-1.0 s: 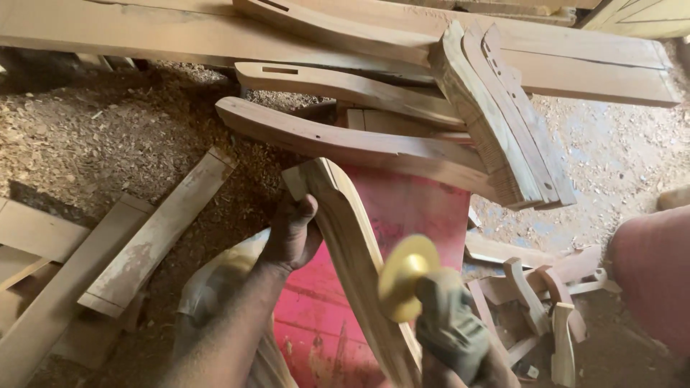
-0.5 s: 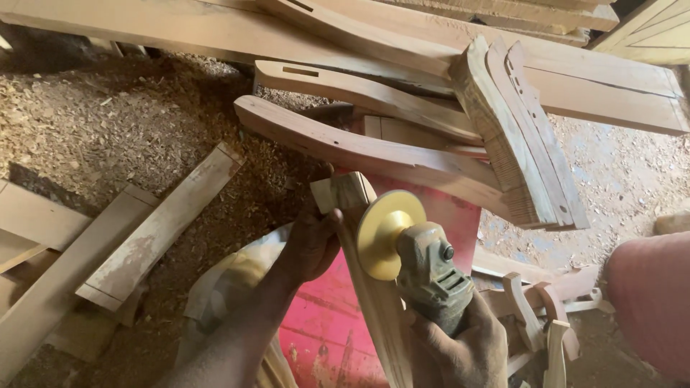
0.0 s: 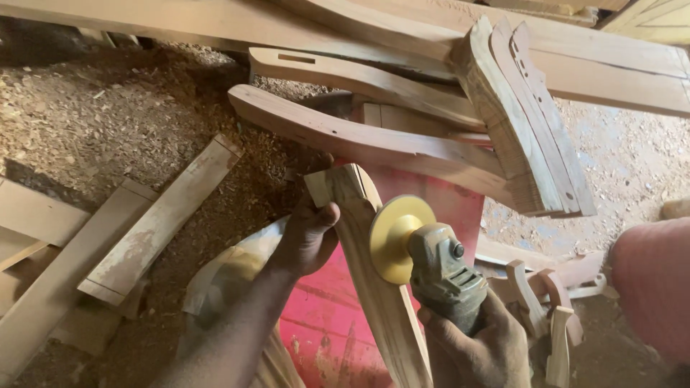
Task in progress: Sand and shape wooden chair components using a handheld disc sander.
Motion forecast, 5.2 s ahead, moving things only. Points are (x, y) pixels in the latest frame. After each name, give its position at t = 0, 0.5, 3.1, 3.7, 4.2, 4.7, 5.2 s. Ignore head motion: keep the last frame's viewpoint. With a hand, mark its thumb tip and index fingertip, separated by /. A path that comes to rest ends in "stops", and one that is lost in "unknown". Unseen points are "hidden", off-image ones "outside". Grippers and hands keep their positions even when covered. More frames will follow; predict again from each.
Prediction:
handheld disc sander with yellow pad: (437, 273) (437, 272) (432, 338) (385, 288) (406, 323) (460, 376) outside
curved pale wooden chair piece: (372, 278) (373, 276) (362, 274) (319, 233) (334, 254) (364, 266) (371, 272)
left hand: (329, 208)/(338, 170) (329, 205)/(337, 170) (307, 191)/(339, 205) (296, 192)/(332, 203) (293, 189)/(328, 198) (300, 184)/(337, 201) (294, 183)/(323, 193)
right hand: (425, 312)/(443, 279) (428, 319)/(445, 278) (420, 383)/(434, 336) (373, 335)/(400, 289) (401, 372)/(429, 327) outside/(473, 386) outside

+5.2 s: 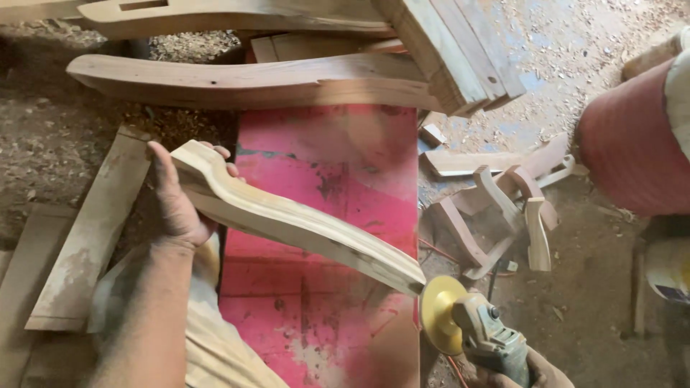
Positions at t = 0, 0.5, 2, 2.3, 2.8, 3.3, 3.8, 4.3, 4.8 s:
handheld disc sander with yellow pad: (483, 333) (533, 337) (461, 217) (445, 248) (428, 294) (433, 316) (462, 327) (473, 307) (486, 281)
curved pale wooden chair piece: (293, 223) (337, 233) (367, 241) (360, 234) (330, 198) (279, 165) (264, 170) (252, 167) (254, 172)
left hand: (145, 148)/(208, 151) (273, 180)/(238, 146) (357, 231)/(368, 208) (349, 222)/(357, 195) (316, 197)/(327, 178) (253, 159)/(269, 127) (205, 135)/(254, 122) (204, 142)/(226, 121) (160, 165)/(246, 128)
right hand: (491, 370)/(496, 339) (530, 369)/(534, 356) (450, 261)/(453, 222) (437, 299)/(443, 255) (429, 346)/(436, 291) (454, 343)/(451, 313) (464, 346)/(471, 323) unknown

